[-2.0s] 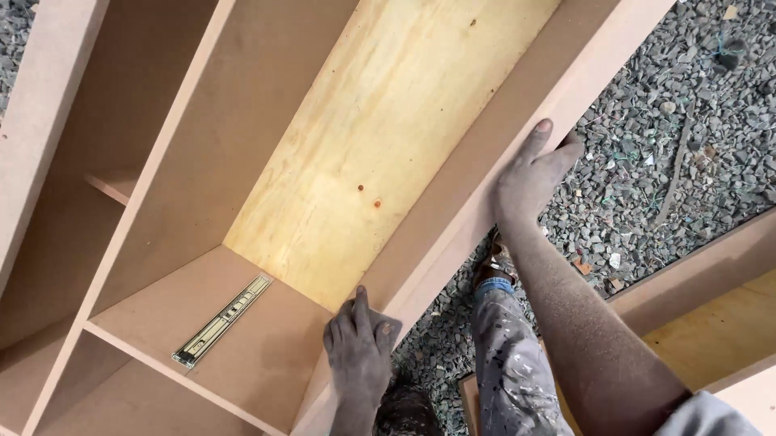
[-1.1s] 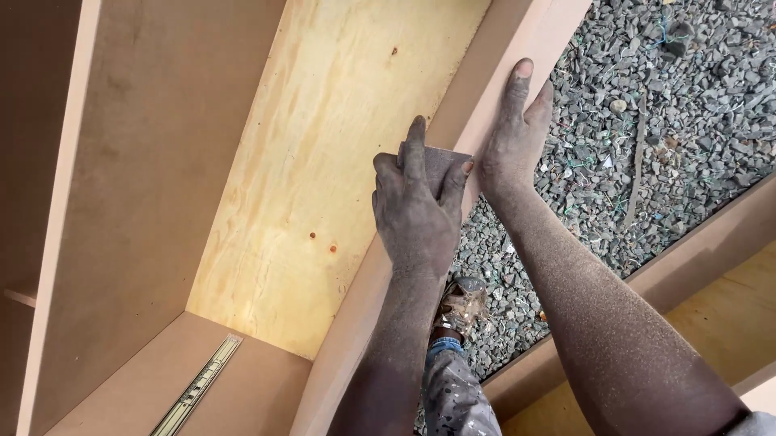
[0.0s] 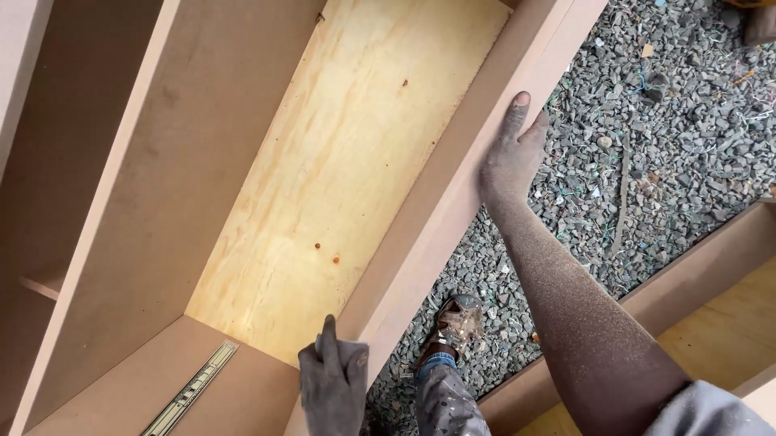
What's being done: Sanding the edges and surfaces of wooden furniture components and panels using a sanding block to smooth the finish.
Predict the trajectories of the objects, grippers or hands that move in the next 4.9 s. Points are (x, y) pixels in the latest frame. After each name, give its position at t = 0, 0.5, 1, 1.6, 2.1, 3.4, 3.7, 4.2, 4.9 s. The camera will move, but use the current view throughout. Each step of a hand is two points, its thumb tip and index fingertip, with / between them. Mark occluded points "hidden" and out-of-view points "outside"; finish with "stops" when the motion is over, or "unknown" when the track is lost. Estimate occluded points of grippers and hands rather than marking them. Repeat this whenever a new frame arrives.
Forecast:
dark sandpaper piece: (347, 357) (306, 405) outside outside outside outside outside outside outside
left hand: (367, 351)/(332, 316) (304, 401)/(277, 379) outside outside outside outside outside outside outside
right hand: (525, 103)/(537, 102) (317, 341)/(331, 302) (284, 407)/(308, 397) (292, 399)/(317, 378) (285, 396)/(317, 373) outside outside outside outside

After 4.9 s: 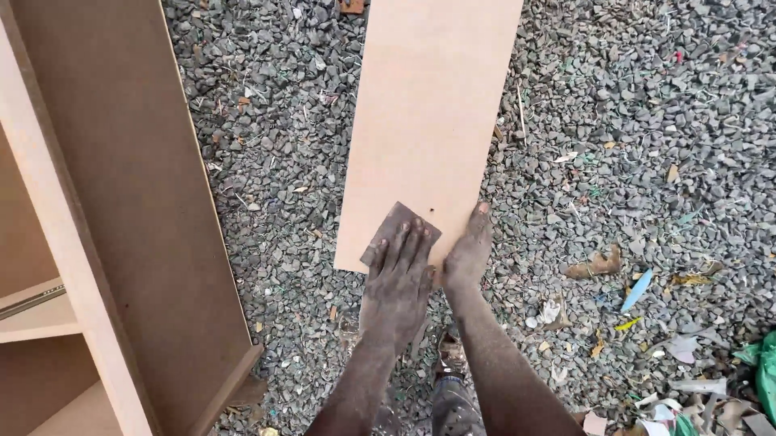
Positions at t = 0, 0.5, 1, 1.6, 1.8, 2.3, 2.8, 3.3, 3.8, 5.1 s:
dark sandpaper piece: (400, 239) (411, 242) (405, 252) (392, 127) outside (425, 28) outside outside outside outside
long wooden drawer: (436, 73) (436, 73) (436, 73) (436, 73) (436, 73) (436, 73) (436, 73) (436, 73) (436, 73) outside
left hand: (429, 267)/(428, 228) (428, 285)/(443, 238) (402, 282)/(439, 239) (417, 153)/(411, 104) outside (446, 65)/(458, 7) outside outside outside outside
right hand: (471, 223)/(469, 217) (482, 204)/(472, 207) (477, 211)/(467, 212) (456, 52)/(481, 10) outside outside outside outside outside outside

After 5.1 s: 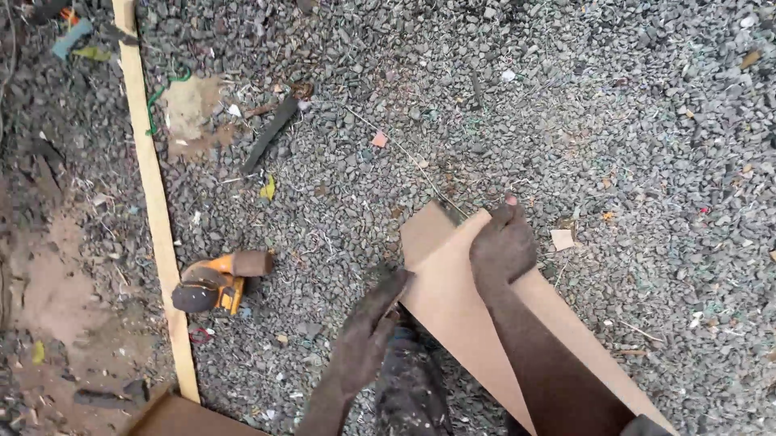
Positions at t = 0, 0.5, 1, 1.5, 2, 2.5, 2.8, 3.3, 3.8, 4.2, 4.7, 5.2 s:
dark sandpaper piece: (398, 291) (406, 264) (408, 254) (477, 209) (464, 209) (421, 243) (463, 197) (420, 241) (407, 243) (407, 253) (419, 235) (473, 211)
long wooden drawer: (564, 363) (567, 384) (569, 370) (575, 375) (558, 364) (542, 346) (546, 356) (540, 357) (567, 379) (575, 378) (567, 371) (557, 362)
left hand: (394, 312)/(407, 274) (410, 288)/(414, 240) (414, 276)/(423, 237) (470, 235)/(480, 197) (460, 232)/(468, 199) (421, 260)/(431, 231) (462, 219)/(474, 195) (422, 266)/(430, 233) (408, 265)/(415, 230) (408, 273)/(415, 243) (428, 262)/(435, 234) (472, 238)/(479, 213)
right hand: (515, 201)/(507, 210) (527, 197)/(525, 195) (513, 218)/(514, 193) (510, 220)/(507, 199) (506, 224)/(501, 204) (509, 229)/(503, 203) (506, 227)/(503, 204) (508, 226)/(504, 200) (511, 225)/(507, 198) (506, 231)/(506, 202) (506, 228)/(503, 202) (503, 220)/(503, 201)

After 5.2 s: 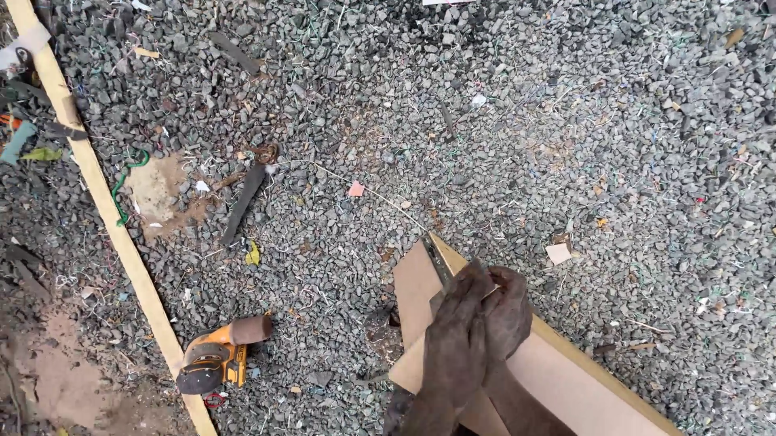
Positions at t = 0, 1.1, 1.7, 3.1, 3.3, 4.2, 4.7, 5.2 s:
dark sandpaper piece: (461, 291) (383, 370) (443, 289) (383, 338) (440, 286) (397, 354) (439, 322) (468, 302)
long wooden drawer: (570, 400) (567, 402) (558, 414) (541, 390) (538, 392) (553, 404) (552, 403) (553, 398)
left hand: (464, 324)/(468, 291) (401, 379)/(394, 342) (476, 320)/(479, 285) (420, 338)/(395, 305) (473, 281)/(440, 244) (409, 371)/(414, 333) (431, 353)/(442, 308) (457, 323)/(467, 284)
right hand: (493, 296)/(490, 274) (497, 292)/(485, 272) (488, 282)/(493, 272) (505, 288)/(500, 273) (502, 286)/(498, 277) (499, 281)/(499, 270) (500, 284)/(493, 271) (505, 284)/(495, 273)

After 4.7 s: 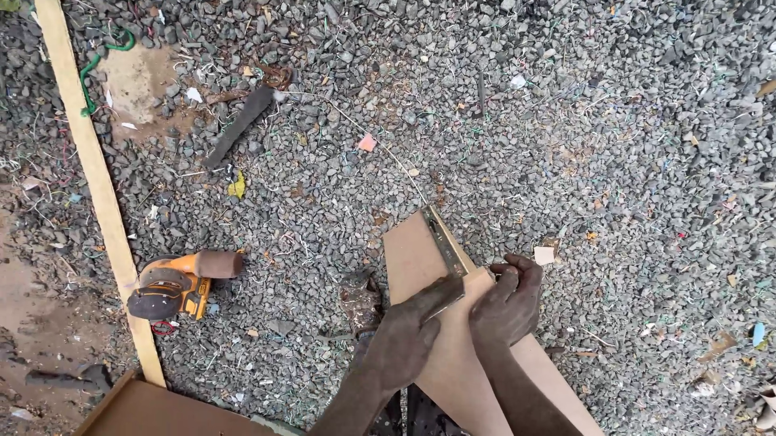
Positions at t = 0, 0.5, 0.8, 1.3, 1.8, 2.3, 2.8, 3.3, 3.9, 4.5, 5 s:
dark sandpaper piece: (445, 299) (480, 287) (427, 309) (470, 285) (470, 277) (532, 352) (530, 337) (487, 299) (509, 302) (507, 314) outside
long wooden drawer: (540, 400) (540, 395) (551, 398) outside outside outside outside outside outside outside outside
left hand: (429, 328)/(451, 287) (464, 305)/(482, 268) (425, 336)/(435, 291) (452, 291)/(486, 277) (458, 300)/(481, 274) (524, 373)/(540, 357) (521, 365)/(539, 349) (479, 323)/(508, 311) (520, 335)/(508, 303) (499, 334)/(513, 307) outside
right hand: (516, 276)/(507, 261) (520, 277)/(508, 264) (515, 279)/(507, 261) (549, 308)/(559, 292) outside outside outside outside outside outside outside

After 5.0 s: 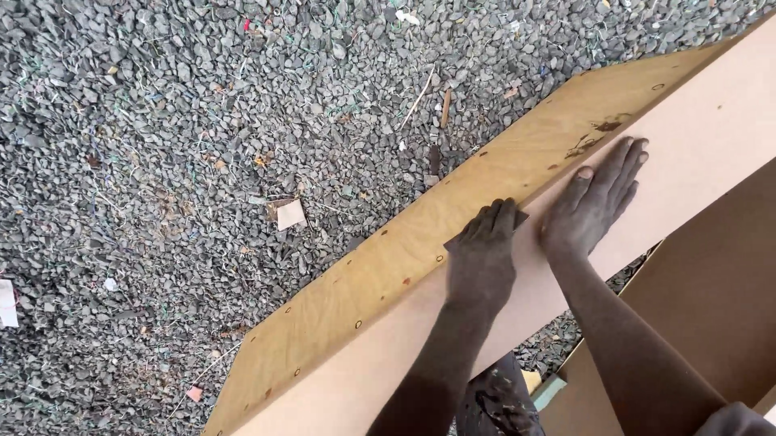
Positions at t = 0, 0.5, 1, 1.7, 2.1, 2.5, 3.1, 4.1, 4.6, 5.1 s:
dark sandpaper piece: (487, 226) (426, 265) (265, 386) outside (235, 425) (293, 372) (326, 348) (713, 32) (728, 24) (744, 19)
long wooden drawer: (491, 254) (492, 240) (481, 259) (445, 280) (397, 306) (383, 322) (462, 264) (610, 158) (622, 147) (630, 145)
left hand: (485, 242)/(495, 209) (459, 267)/(447, 242) (318, 374)/(259, 357) outside (259, 421)/(257, 410) (297, 375)/(302, 366) (338, 341)/(335, 352) (728, 44)/(726, 13) (731, 39)/outside (753, 28)/outside
right hand: (590, 163)/(633, 134) (606, 160)/(639, 133) (615, 167)/(640, 133) (352, 322)/(352, 308) (294, 375)/(306, 369) (290, 316)/(294, 337) (619, 116)/(663, 109) outside (770, 24)/outside outside

